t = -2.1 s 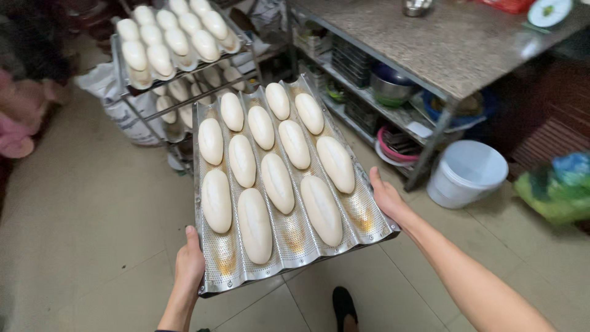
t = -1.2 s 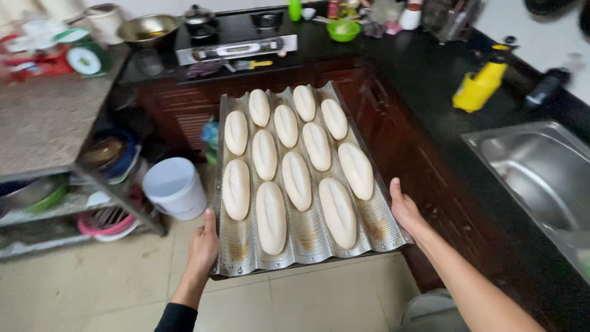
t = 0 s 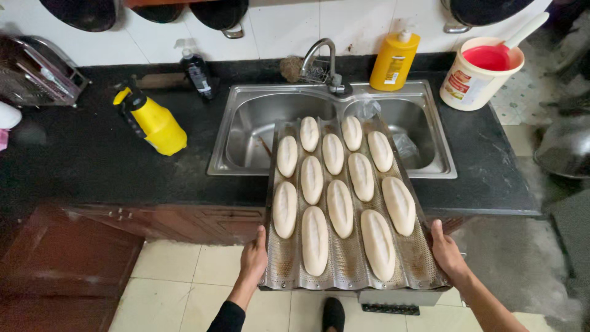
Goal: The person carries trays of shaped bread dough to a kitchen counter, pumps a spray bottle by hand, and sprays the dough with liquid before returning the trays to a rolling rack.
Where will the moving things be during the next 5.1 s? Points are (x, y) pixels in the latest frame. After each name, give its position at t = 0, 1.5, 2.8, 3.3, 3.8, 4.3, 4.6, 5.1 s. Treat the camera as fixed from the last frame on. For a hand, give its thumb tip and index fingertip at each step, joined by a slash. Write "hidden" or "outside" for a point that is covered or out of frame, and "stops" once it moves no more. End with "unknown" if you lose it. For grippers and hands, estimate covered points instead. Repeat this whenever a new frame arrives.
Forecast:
perforated metal tray of bread dough: (341, 201) (344, 188) stops
yellow pump spray bottle with black handle: (155, 124) (155, 124) (219, 124) (414, 142) (386, 144) (402, 186) (385, 229) (365, 280)
left hand: (261, 228)/(269, 242) (126, 216)/(128, 209) (183, 133)/(186, 145) (252, 141)/(254, 151) (257, 153)/(259, 160) (258, 173)/(260, 180) (243, 192)/(246, 196) (257, 229)/(261, 234)
right hand: (436, 223)/(423, 239) (204, 130)/(212, 136) (237, 58)/(223, 99) (396, 61)/(398, 95) (410, 70)/(401, 100) (407, 111)/(399, 140) (412, 152)/(398, 184) (412, 211)/(393, 243)

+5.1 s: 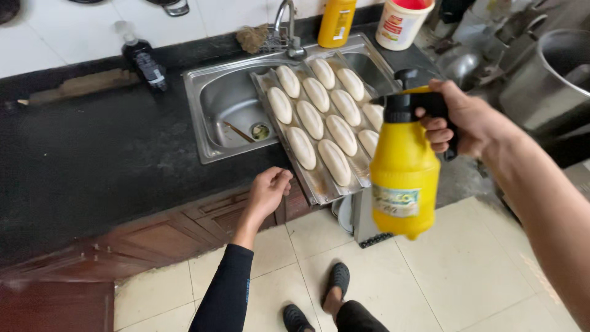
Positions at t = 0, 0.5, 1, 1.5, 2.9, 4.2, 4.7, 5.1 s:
perforated metal tray of bread dough: (332, 124) (332, 124) (332, 124) (332, 124) (332, 124) (391, 167) outside outside
yellow pump spray bottle with black handle: (404, 164) (482, 186) (271, 152) (157, 141) (157, 147) (157, 147) hidden hidden
left hand: (288, 172)/(290, 178) (296, 173)/(298, 179) (206, 187)/(212, 190) (111, 218)/(120, 219) (280, 170)/(277, 172) (307, 180)/(305, 200) (457, 228)/(439, 244) outside
right hand: (434, 83)/(426, 114) (486, 109)/(478, 139) (268, 84)/(274, 115) (139, 125)/(140, 131) (396, 117)/(393, 128) (482, 199)/(462, 216) outside outside

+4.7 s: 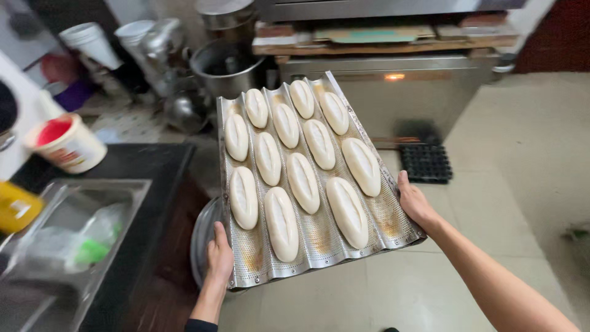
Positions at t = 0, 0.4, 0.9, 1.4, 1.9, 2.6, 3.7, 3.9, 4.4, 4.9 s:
perforated metal tray of bread dough: (302, 179) (462, 213) outside outside outside outside outside outside stops
left hand: (218, 223)/(233, 237) (344, 216)/(350, 235) (505, 176)/(491, 200) outside/(581, 193) outside outside outside outside outside outside
right hand: (402, 174)/(389, 193) outside/(556, 283) outside outside outside outside outside outside outside outside

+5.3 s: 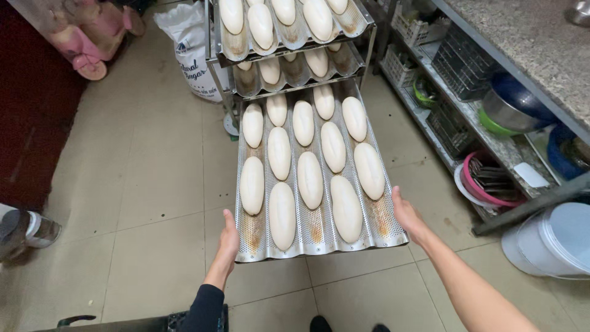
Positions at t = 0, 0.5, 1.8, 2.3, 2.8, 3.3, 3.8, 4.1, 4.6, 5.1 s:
perforated metal tray of bread dough: (310, 171) (402, 307) hidden hidden hidden hidden hidden hidden hidden hidden
left hand: (226, 213)/(235, 224) (251, 270)/(264, 279) outside outside unknown
right hand: (395, 190)/(389, 202) (463, 268)/(439, 278) unknown

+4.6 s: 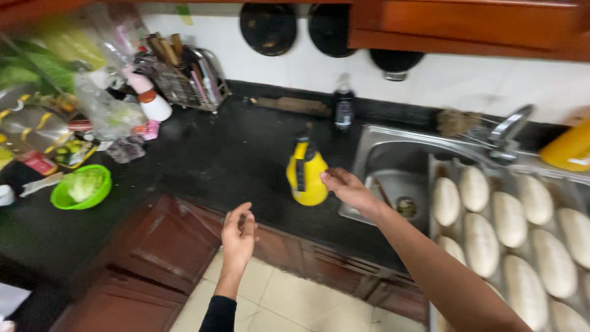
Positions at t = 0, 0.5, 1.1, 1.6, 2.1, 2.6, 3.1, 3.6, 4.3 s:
yellow pump spray bottle with black handle: (307, 172) (298, 171) (497, 200) outside outside outside outside outside outside
left hand: (251, 217)/(252, 206) (232, 195)/(236, 192) (364, 164)/(367, 162) (417, 203)/(414, 202) (414, 220)/(410, 218) (422, 248)/(420, 247) (406, 278)/(406, 275) (416, 309)/(416, 304) (411, 297)/(412, 295)
right hand: (322, 174)/(322, 173) (299, 144)/(298, 159) (581, 116)/(531, 164) outside outside outside outside outside outside

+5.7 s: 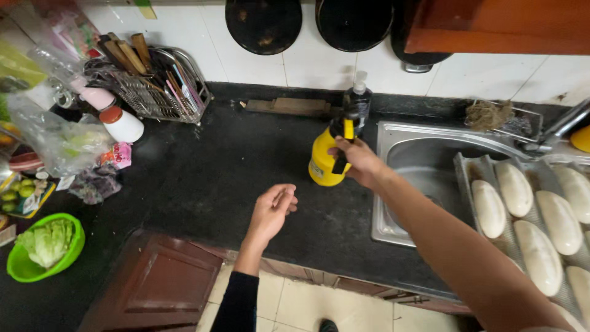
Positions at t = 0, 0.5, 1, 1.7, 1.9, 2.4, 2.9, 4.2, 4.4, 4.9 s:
perforated metal tray of bread dough: (549, 240) (549, 240) (549, 240) (487, 269) (481, 267) (508, 300) outside hidden hidden hidden
yellow pump spray bottle with black handle: (332, 154) (327, 149) (327, 174) (327, 174) (327, 174) (327, 174) hidden hidden hidden hidden
left hand: (292, 190)/(296, 189) (313, 186)/(318, 190) (451, 224)/(452, 218) (437, 313)/(418, 308) (426, 309)/(407, 305) (413, 306)/(395, 319) outside unknown
right hand: (337, 137)/(334, 140) (324, 140)/(326, 138) outside outside outside outside outside unknown

